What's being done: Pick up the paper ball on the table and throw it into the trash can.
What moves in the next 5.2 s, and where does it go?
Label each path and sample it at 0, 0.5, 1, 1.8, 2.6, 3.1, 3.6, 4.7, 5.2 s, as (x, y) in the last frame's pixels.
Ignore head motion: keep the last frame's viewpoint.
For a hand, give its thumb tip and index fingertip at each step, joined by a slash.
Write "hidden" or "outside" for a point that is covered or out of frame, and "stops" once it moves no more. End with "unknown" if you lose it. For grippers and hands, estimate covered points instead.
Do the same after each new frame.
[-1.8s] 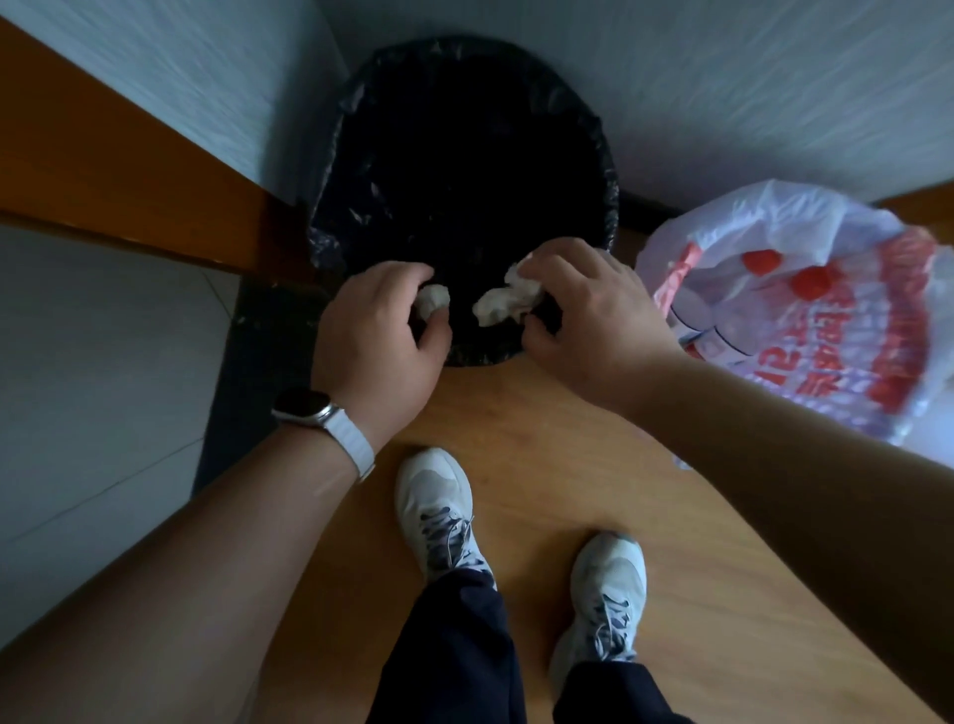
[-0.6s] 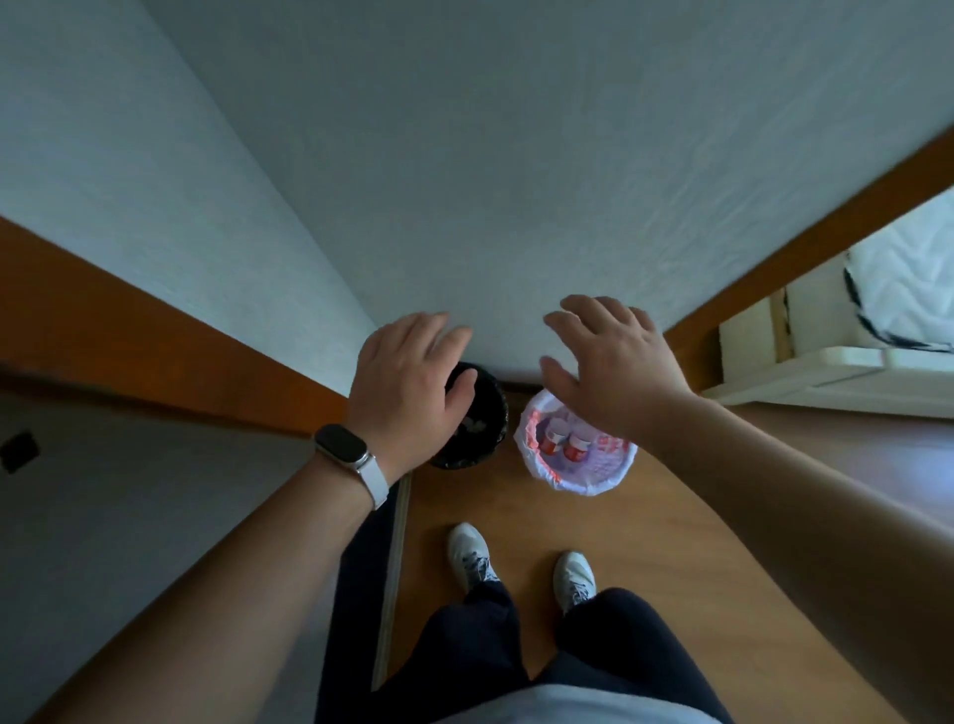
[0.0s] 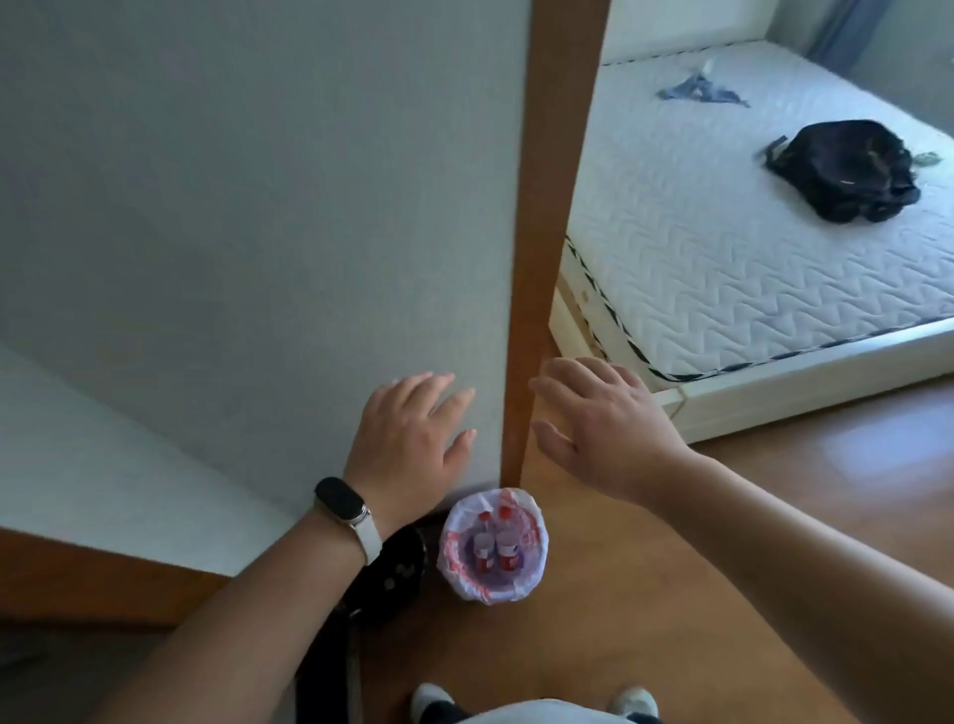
left hand: (463, 433)/(461, 395) (871, 385)/(871, 344) outside outside outside outside outside outside outside
right hand: (537, 423)/(538, 389) outside outside outside outside outside outside outside outside

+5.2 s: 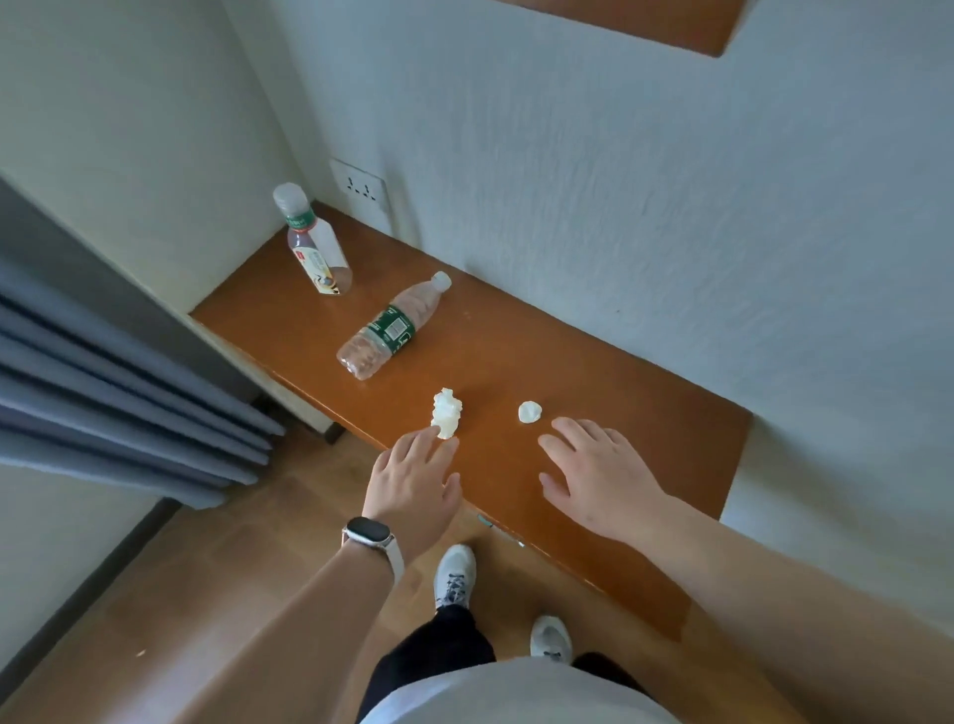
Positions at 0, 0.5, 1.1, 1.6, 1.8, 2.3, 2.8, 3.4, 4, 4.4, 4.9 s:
large white paper ball: (446, 412) (446, 412) (472, 407) (580, 425) (660, 471) outside outside hidden hidden hidden hidden
small round white paper ball: (529, 412) (530, 422) (530, 435) (632, 469) (727, 536) outside outside hidden hidden hidden hidden
left hand: (455, 469)/(455, 436) (442, 432)/(458, 401) (462, 414)/(472, 401) (571, 438)/(589, 418) (646, 491)/(674, 461) outside outside unknown
right hand: (540, 472)/(542, 440) (512, 427)/(512, 398) (535, 445)/(534, 436) (627, 477)/(631, 466) (728, 550)/(731, 541) outside unknown

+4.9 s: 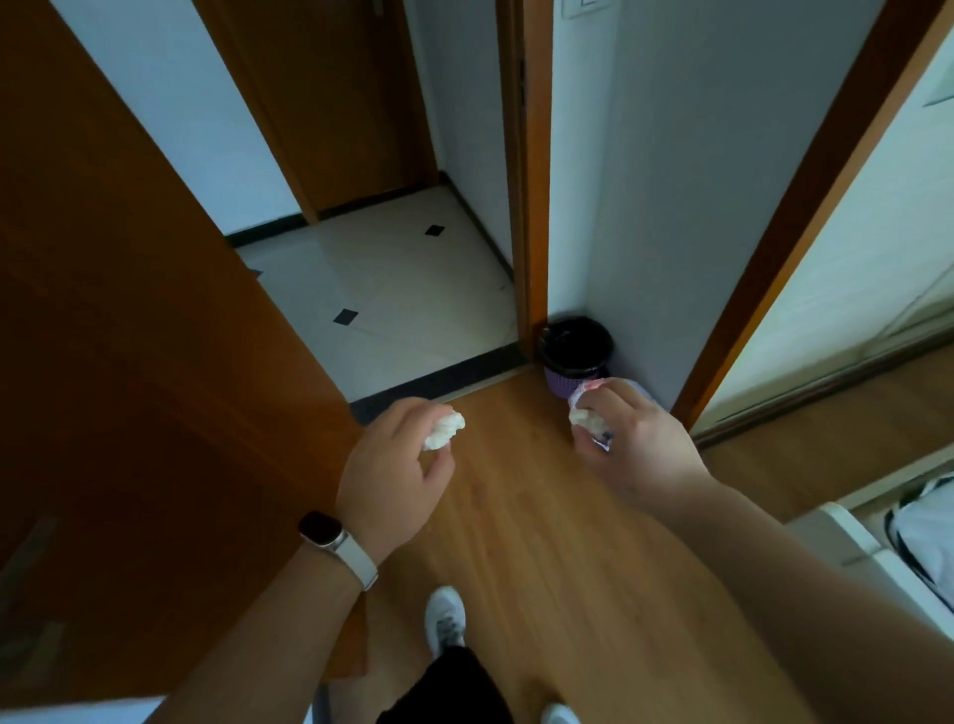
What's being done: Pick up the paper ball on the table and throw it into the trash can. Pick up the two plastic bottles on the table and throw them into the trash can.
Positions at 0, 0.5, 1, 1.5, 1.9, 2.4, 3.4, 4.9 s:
large white paper ball: (443, 428) (433, 291) (432, 237) (512, 217) (546, 218) (564, 290) (569, 311) hidden
small round white paper ball: (584, 419) (535, 310) (517, 256) (578, 241) (604, 242) (600, 296) (578, 305) hidden
left hand: (447, 450)/(449, 414) (430, 302)/(436, 281) (430, 247)/(437, 227) (508, 224)/(517, 212) (542, 223)/(551, 214) (560, 295)/(569, 289) (560, 312)/(567, 308) (644, 173)/(671, 163)
right hand: (579, 432)/(578, 409) (529, 312)/(530, 302) (511, 256)/(512, 248) (574, 239)/(577, 236) (600, 239)/(603, 239) (598, 299)/(601, 297) (589, 321)/(596, 321) (661, 179)/(696, 179)

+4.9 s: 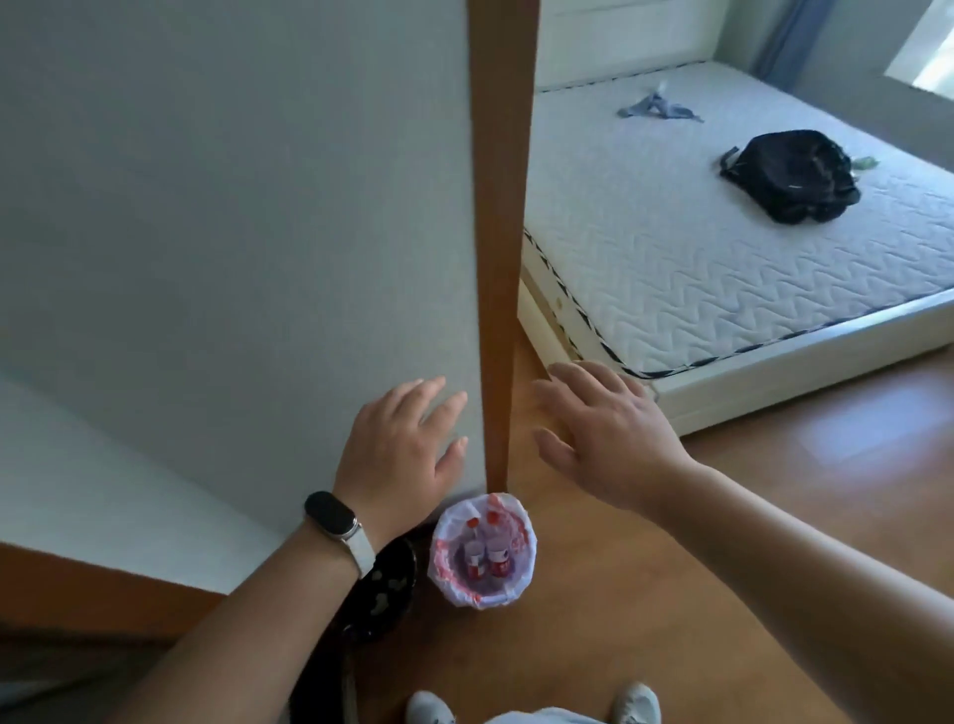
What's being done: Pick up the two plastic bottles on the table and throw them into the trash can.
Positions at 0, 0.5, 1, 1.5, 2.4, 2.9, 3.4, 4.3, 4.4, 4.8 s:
left hand: (455, 441)/(452, 400) (833, 401)/(819, 363) outside outside outside outside outside outside outside outside
right hand: (537, 430)/(538, 387) (947, 413)/(931, 372) outside outside outside outside outside outside outside outside

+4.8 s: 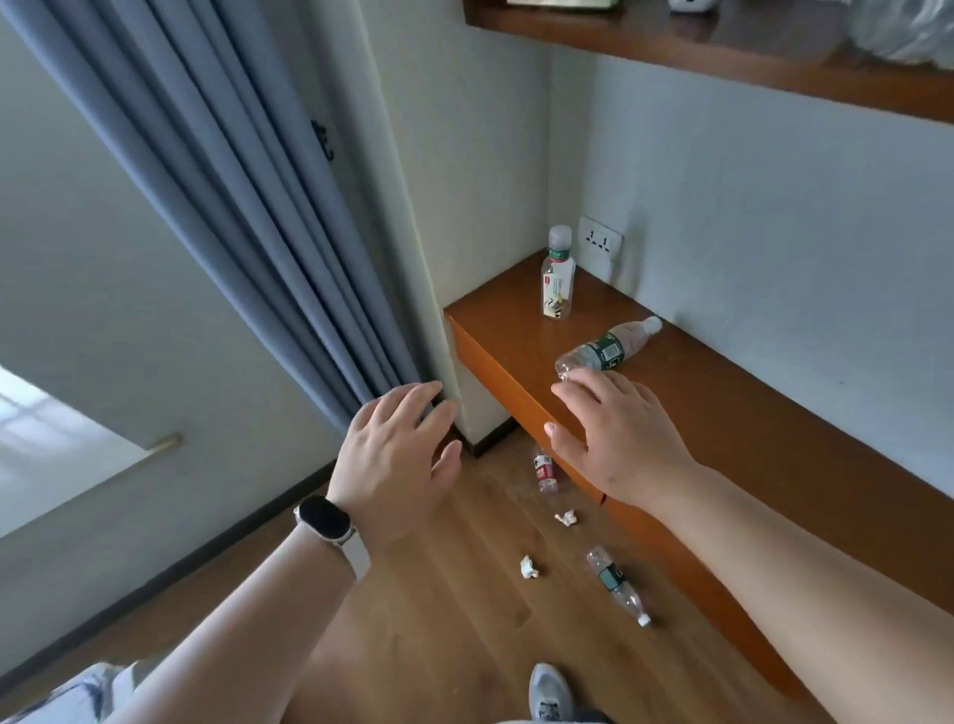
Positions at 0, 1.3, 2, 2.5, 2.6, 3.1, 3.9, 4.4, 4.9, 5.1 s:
plastic tea bottle with white label: (558, 276) (558, 276) (558, 276) (561, 272) (562, 274) (552, 270) (550, 312) (739, 583) outside hidden
clear water bottle with green label: (607, 351) (607, 351) (607, 351) (606, 346) (605, 349) (603, 327) (575, 412) outside hidden hidden
left hand: (451, 443)/(448, 407) (438, 284)/(454, 266) (529, 273)/(532, 255) (562, 282)/(560, 261) (563, 282)/(559, 261) (552, 276)/(549, 256) (537, 318)/(553, 290) (716, 601)/(766, 548) unknown
right hand: (553, 420)/(561, 392) (497, 311)/(525, 298) (579, 333)/(613, 333) (585, 332)/(616, 351) (585, 337)/(613, 352) (582, 319)/(610, 321) (533, 395)/(587, 404) outside unknown

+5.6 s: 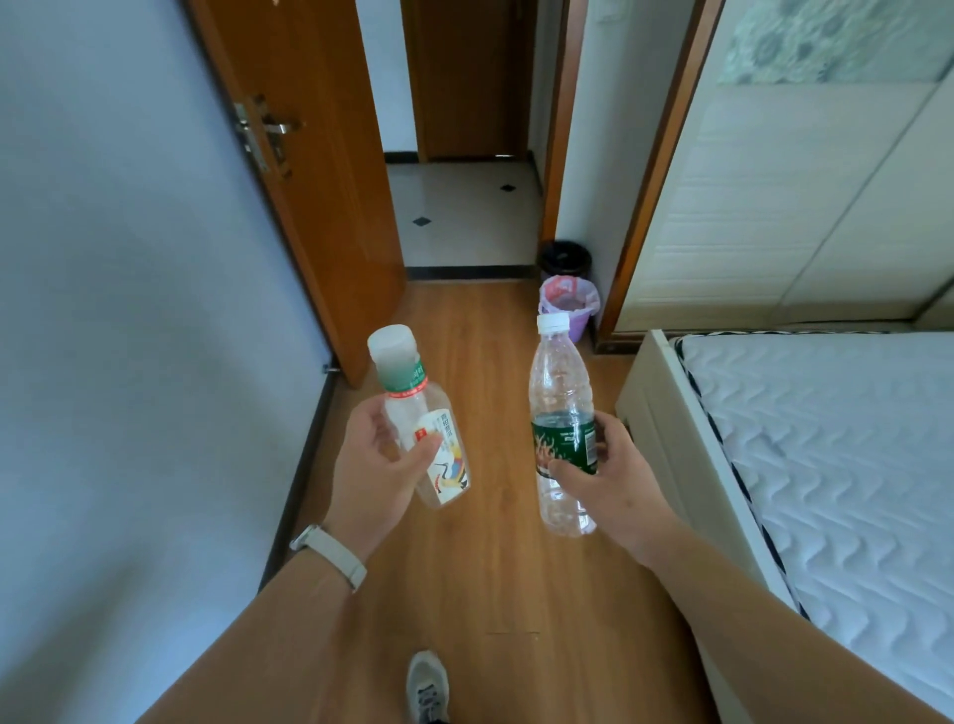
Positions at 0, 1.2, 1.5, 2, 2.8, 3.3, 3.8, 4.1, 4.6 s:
plastic tea bottle with white label: (422, 421) (445, 200) (482, 172) (487, 150) (461, 115) (498, 113) (549, 123) (557, 145) (567, 227)
clear water bottle with green label: (563, 430) (513, 216) (550, 185) (552, 167) (511, 126) (538, 128) (581, 136) (584, 162) (584, 240)
left hand: (437, 433)/(404, 400) (452, 206)/(437, 191) (488, 178)/(474, 164) (491, 158)/(482, 146) (464, 120)/(460, 112) (499, 119)/(497, 111) (548, 130)/(548, 122) (554, 152)/(556, 145) (564, 233)/(566, 232)
right hand: (544, 460)/(573, 411) (498, 230)/(523, 216) (537, 197)/(561, 187) (539, 175)/(564, 173) (499, 131)/(523, 131) (528, 134)/(546, 133) (571, 141)/(586, 141) (573, 164)/(589, 167) (572, 242)/(586, 245)

